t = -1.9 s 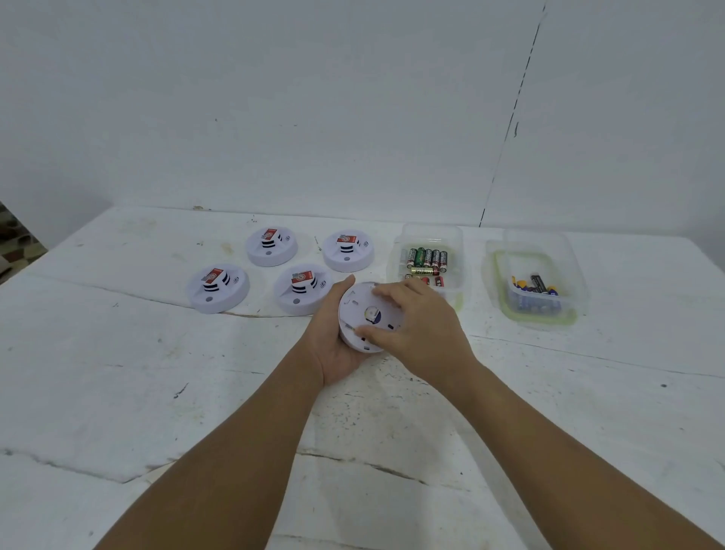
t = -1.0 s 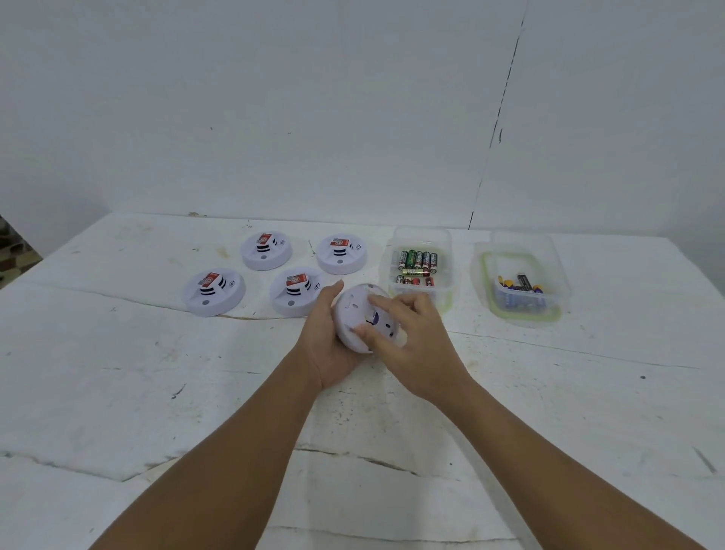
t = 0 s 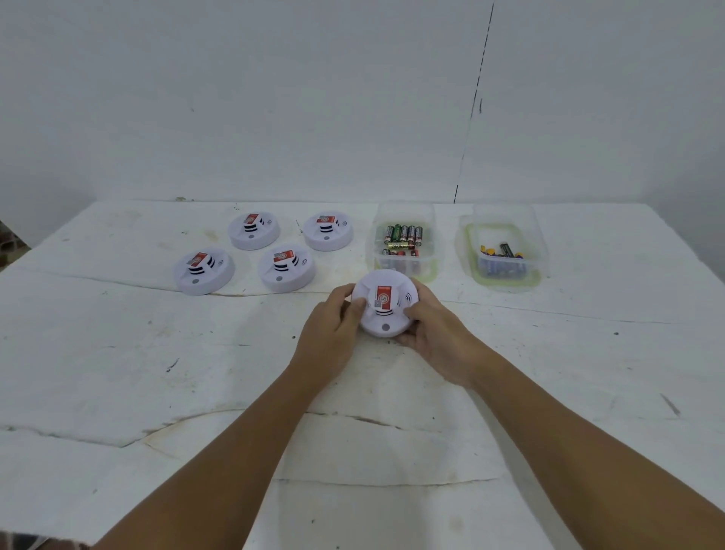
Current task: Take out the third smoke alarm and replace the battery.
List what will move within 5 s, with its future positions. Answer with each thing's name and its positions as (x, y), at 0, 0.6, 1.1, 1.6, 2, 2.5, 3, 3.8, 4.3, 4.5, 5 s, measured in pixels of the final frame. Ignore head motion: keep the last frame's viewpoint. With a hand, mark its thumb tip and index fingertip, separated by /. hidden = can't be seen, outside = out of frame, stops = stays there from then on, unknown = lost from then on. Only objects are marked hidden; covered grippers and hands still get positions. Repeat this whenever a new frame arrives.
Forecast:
right hand: (404, 314)/(387, 283) (376, 335)/(396, 284) (378, 337)/(396, 286) (376, 339)/(397, 286) (378, 339)/(401, 282) (378, 339)/(401, 283) (379, 340)/(396, 287) (378, 340)/(398, 287) (376, 341)/(398, 288) (376, 340)/(398, 287) (379, 332)/(396, 287)

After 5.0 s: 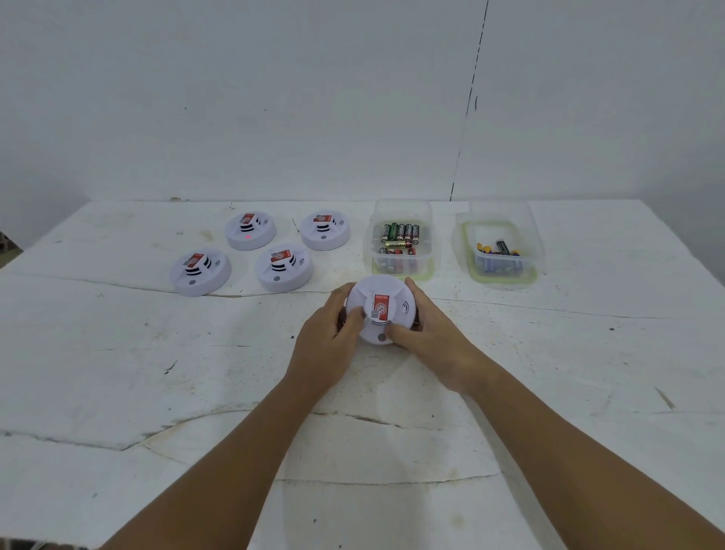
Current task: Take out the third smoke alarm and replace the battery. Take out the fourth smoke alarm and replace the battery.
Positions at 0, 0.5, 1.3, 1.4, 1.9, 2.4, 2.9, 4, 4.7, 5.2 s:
white round smoke alarm: (381, 310) (381, 310) (381, 310) (381, 310) (381, 310) (380, 310) (381, 309) (166, 258) (183, 236) (180, 235)
left hand: (356, 305)/(365, 286) (356, 304)/(363, 284) (356, 305)/(366, 288) (356, 305)/(366, 287) (356, 304)/(365, 286) (356, 304)/(363, 285) (356, 304)/(363, 286) (128, 254)/(135, 246) (157, 226)/(160, 231) (133, 220)/(126, 220)
right hand: (377, 331)/(394, 285) (377, 328)/(392, 285) (378, 327)/(393, 286) (378, 329)/(393, 286) (378, 328)/(393, 287) (377, 327)/(394, 285) (376, 326)/(394, 284) (228, 279)/(224, 277) (228, 229)/(227, 209) (228, 243)/(228, 217)

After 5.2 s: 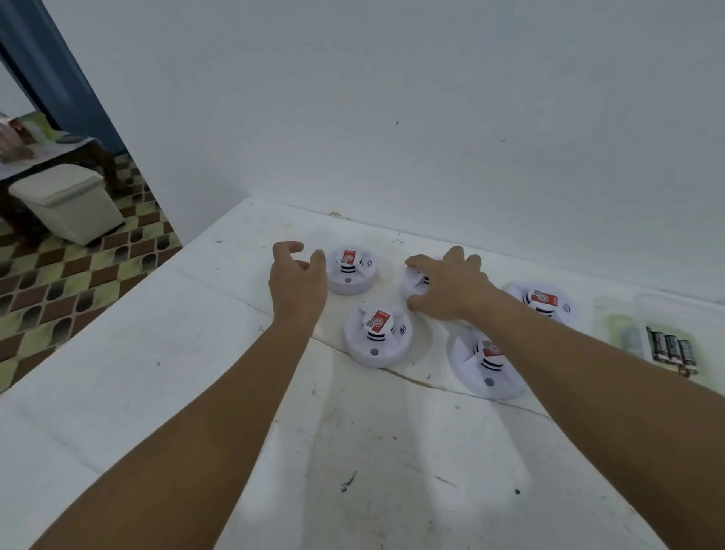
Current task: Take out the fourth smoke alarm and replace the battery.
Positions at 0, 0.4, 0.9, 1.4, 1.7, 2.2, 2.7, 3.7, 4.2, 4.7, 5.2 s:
white round smoke alarm: (419, 286) (450, 262) (568, 450) (626, 484) (612, 479) (620, 490) (623, 492) (657, 484) (651, 483) (645, 478) (654, 494)
white mounting plate: hidden hidden (587, 457) (658, 501) (640, 493) (647, 503) (650, 506) (698, 502) (689, 503) (687, 498) (693, 514)
left hand: (315, 251)/(304, 246) (404, 244)/(418, 253) (593, 421)/(530, 433) (650, 457)/(674, 472) (630, 435)/(653, 431) (601, 415)/(652, 441) (612, 425)/(682, 472) (667, 414)/(701, 436) (653, 413)/(687, 432) (675, 414)/(698, 440) (657, 418)/(705, 457)
right hand: (410, 298)/(410, 261) (437, 265)/(446, 256) (634, 404)/(607, 434) outside/(683, 488) (704, 476)/(703, 454) (646, 530)/(664, 457) (644, 529)/(657, 454) (701, 543)/(721, 457) outside/(722, 472) (675, 534)/(716, 459) outside/(722, 472)

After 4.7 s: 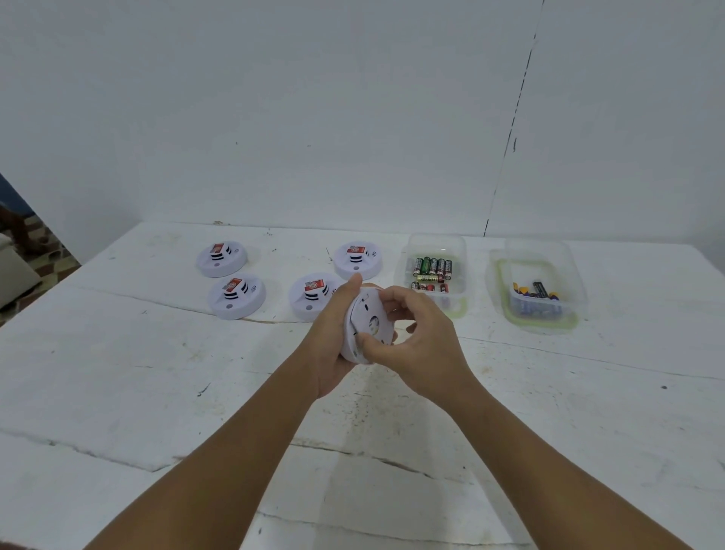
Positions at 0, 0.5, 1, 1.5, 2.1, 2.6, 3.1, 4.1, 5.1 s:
white round smoke alarm: (365, 324) (367, 331) (365, 333) (367, 336) (367, 336) (372, 336) (373, 334) (374, 339) (366, 334)
white mounting plate: (373, 323) (373, 330) (371, 333) (373, 335) (375, 335) (376, 336) (381, 333) (382, 340) (408, 362)
left hand: (359, 278)/(389, 295) (358, 285)/(390, 303) (354, 289)/(387, 306) (356, 290)/(387, 307) (357, 291)/(387, 307) (360, 292)/(393, 307) (365, 290)/(396, 310) (366, 297)/(396, 314) (349, 294)/(380, 299)
right hand: (361, 341)/(377, 295) (361, 347)/(377, 300) (356, 348)/(372, 305) (359, 348)/(380, 308) (357, 338)/(382, 306) (356, 347)/(379, 305) (366, 337)/(388, 309) (364, 357)/(389, 317) (408, 347)/(421, 326)

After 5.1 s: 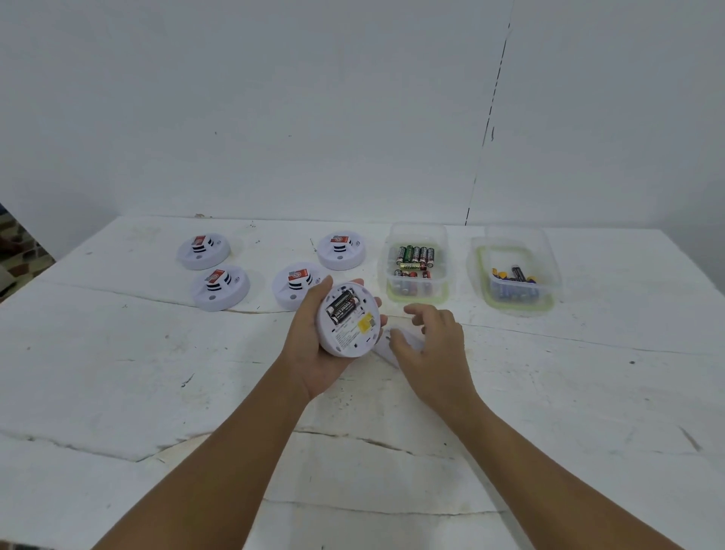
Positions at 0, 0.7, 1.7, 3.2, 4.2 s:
white round smoke alarm: (349, 320) (367, 329) stops
white mounting plate: (391, 346) hidden (405, 371) hidden hidden
black AA battery: (344, 311) (365, 316) (370, 318) (369, 320) (403, 290)
black AA battery: (339, 303) (360, 308) stops
left hand: (331, 280)/(363, 286) (357, 292)/(391, 305) stops
right hand: (391, 331)/(404, 311) (356, 327)/(375, 306) (363, 325)/(384, 318) (365, 318)/(380, 311) (393, 291)/(404, 279)

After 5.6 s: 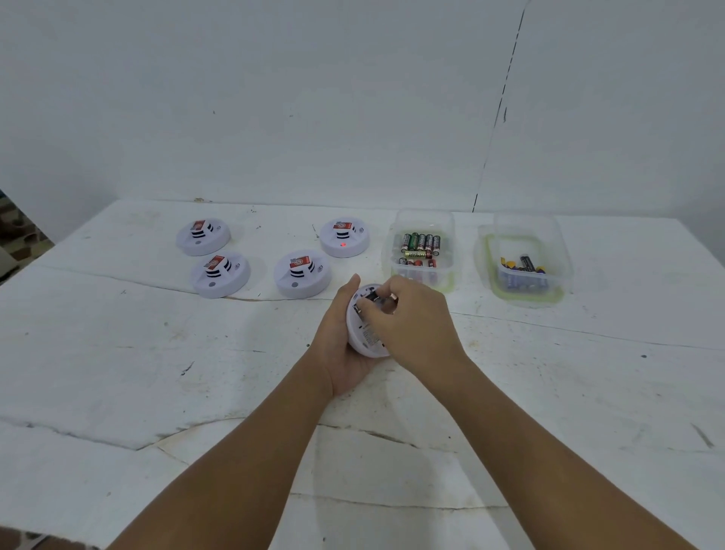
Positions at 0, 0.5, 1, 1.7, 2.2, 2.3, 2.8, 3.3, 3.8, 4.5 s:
white round smoke alarm: (370, 322) (371, 322) (370, 321) (368, 321) (374, 320) (375, 320) (392, 302) (494, 300) (486, 309) (485, 306)
black AA battery: hidden hidden hidden hidden hidden (402, 323) (465, 295) hidden hidden hidden
black AA battery: (372, 297) (367, 299) (368, 298) (380, 308) (372, 321) (374, 319) (435, 276) (527, 249) hidden hidden
left hand: (363, 281)/(395, 296) (363, 281)/(393, 292) (363, 279)/(395, 293) (362, 281)/(395, 294) (361, 278)/(400, 296) (361, 279)/(399, 296) (371, 262)/(411, 273) (492, 259)/(521, 278) (480, 269)/(506, 289) (479, 265)/(507, 283)
right hand: (362, 297)/(377, 299) (363, 306)/(378, 308) (363, 302)/(378, 300) (366, 315)/(366, 298) (364, 331)/(358, 312) (370, 330)/(361, 310) (447, 282)/(440, 275) (537, 246)/(531, 244) (547, 249)/(527, 229) (521, 246)/(523, 226)

